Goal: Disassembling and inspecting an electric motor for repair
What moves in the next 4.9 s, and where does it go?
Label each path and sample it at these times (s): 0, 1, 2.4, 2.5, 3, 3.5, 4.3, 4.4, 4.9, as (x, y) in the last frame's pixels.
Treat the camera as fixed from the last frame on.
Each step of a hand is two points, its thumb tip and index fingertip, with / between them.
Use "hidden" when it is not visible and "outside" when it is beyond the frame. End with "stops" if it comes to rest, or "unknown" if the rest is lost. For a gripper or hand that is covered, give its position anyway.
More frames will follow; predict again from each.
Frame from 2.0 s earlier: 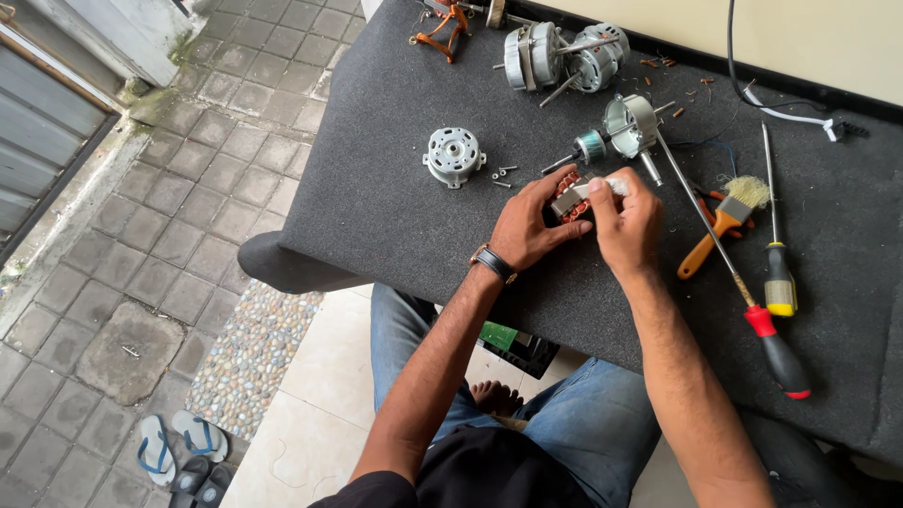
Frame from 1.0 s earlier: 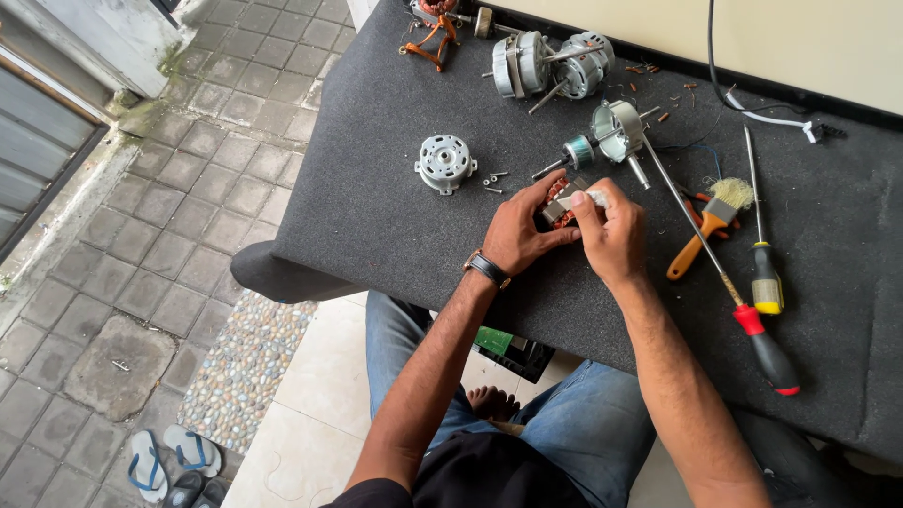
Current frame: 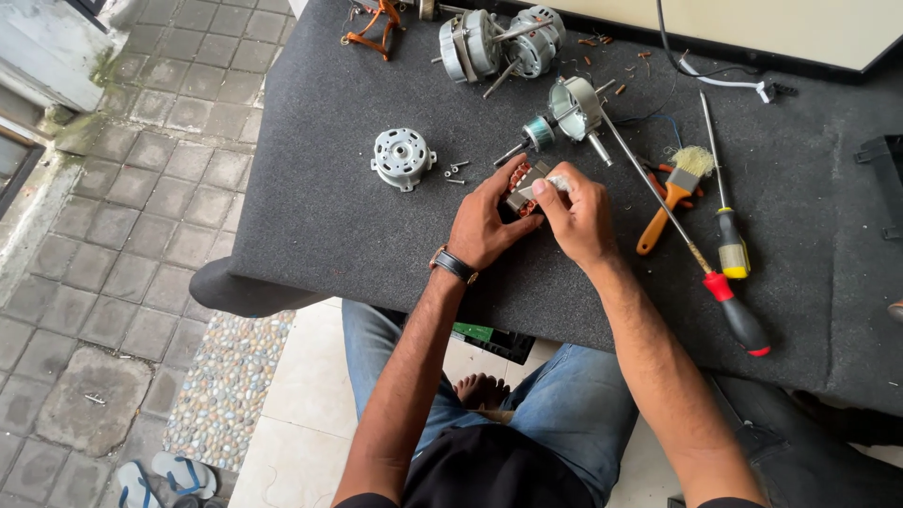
steel motor stator with copper windings: (526, 186) (526, 189) (525, 187) (526, 189) (526, 187) (525, 186) (526, 158) stops
flat metal cutter blade: (540, 188) (548, 182) (538, 192) (550, 183) (547, 182) (539, 188) (549, 141) (545, 148) (542, 156)
left hand: (544, 220)/(526, 150) (548, 219)/(525, 150) (547, 220)/(524, 152) (547, 221)/(523, 153) (547, 222)/(523, 154) (546, 219)/(523, 151) (547, 188)/(524, 121) stops
right hand: (542, 175)/(544, 192) (548, 172)/(550, 189) (541, 179)/(544, 198) (548, 174)/(550, 192) (550, 174)/(550, 193) (543, 177)/(545, 195) (552, 136)/(550, 155) (548, 138)/(546, 157) (547, 146)/(546, 163)

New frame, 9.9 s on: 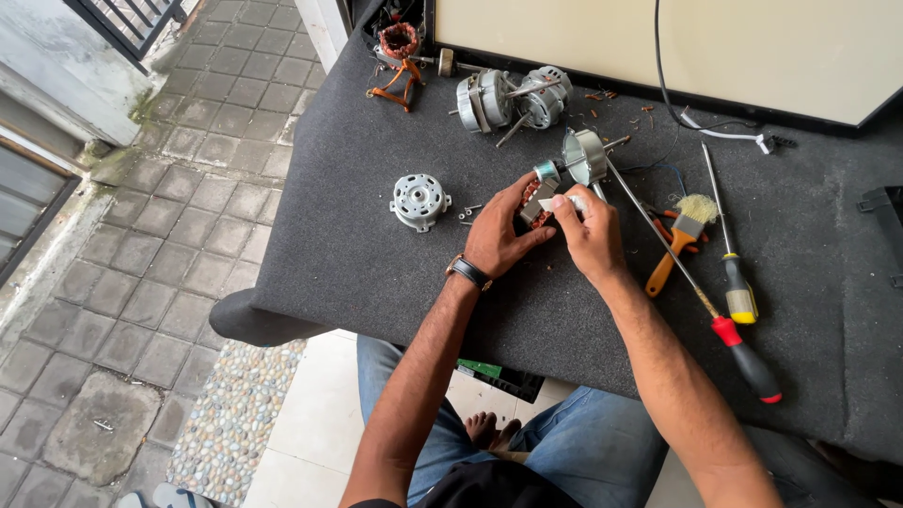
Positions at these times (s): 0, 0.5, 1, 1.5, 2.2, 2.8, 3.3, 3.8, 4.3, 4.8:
flat metal cutter blade: (557, 203) (557, 202) (573, 185) (561, 195) (562, 191) (557, 193) stops
left hand: (555, 234)/(535, 172) (555, 234)/(535, 171) (555, 216)/(538, 169) (542, 205)/(538, 168) (542, 238)/(541, 173) (551, 236)/(537, 172) stops
right hand: (559, 195)/(556, 211) (553, 196)/(553, 214) (577, 187)/(566, 183) (569, 194)/(560, 184) (571, 192)/(570, 195) (565, 193)/(563, 202) (562, 194)/(563, 208) stops

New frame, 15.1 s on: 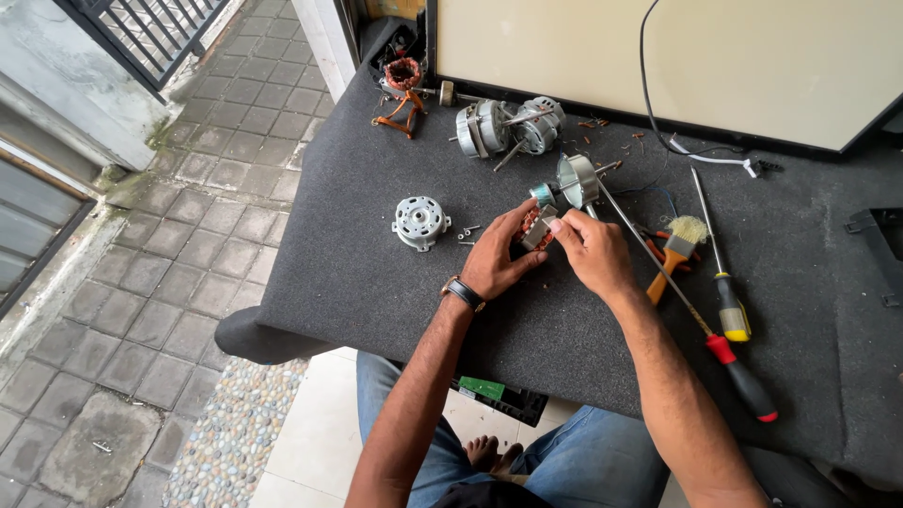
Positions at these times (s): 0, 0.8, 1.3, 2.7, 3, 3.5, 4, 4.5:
flat metal cutter blade: (550, 222) (577, 207) (559, 200) (558, 205) (560, 201) (554, 209) (565, 211) (565, 212)
right hand: (554, 219)/(564, 240) (582, 208)/(582, 201) (564, 185)/(559, 196) (557, 194)/(556, 210) (559, 194)/(556, 210) (550, 201)/(547, 217) (551, 208)/(553, 210) (551, 215)/(552, 210)

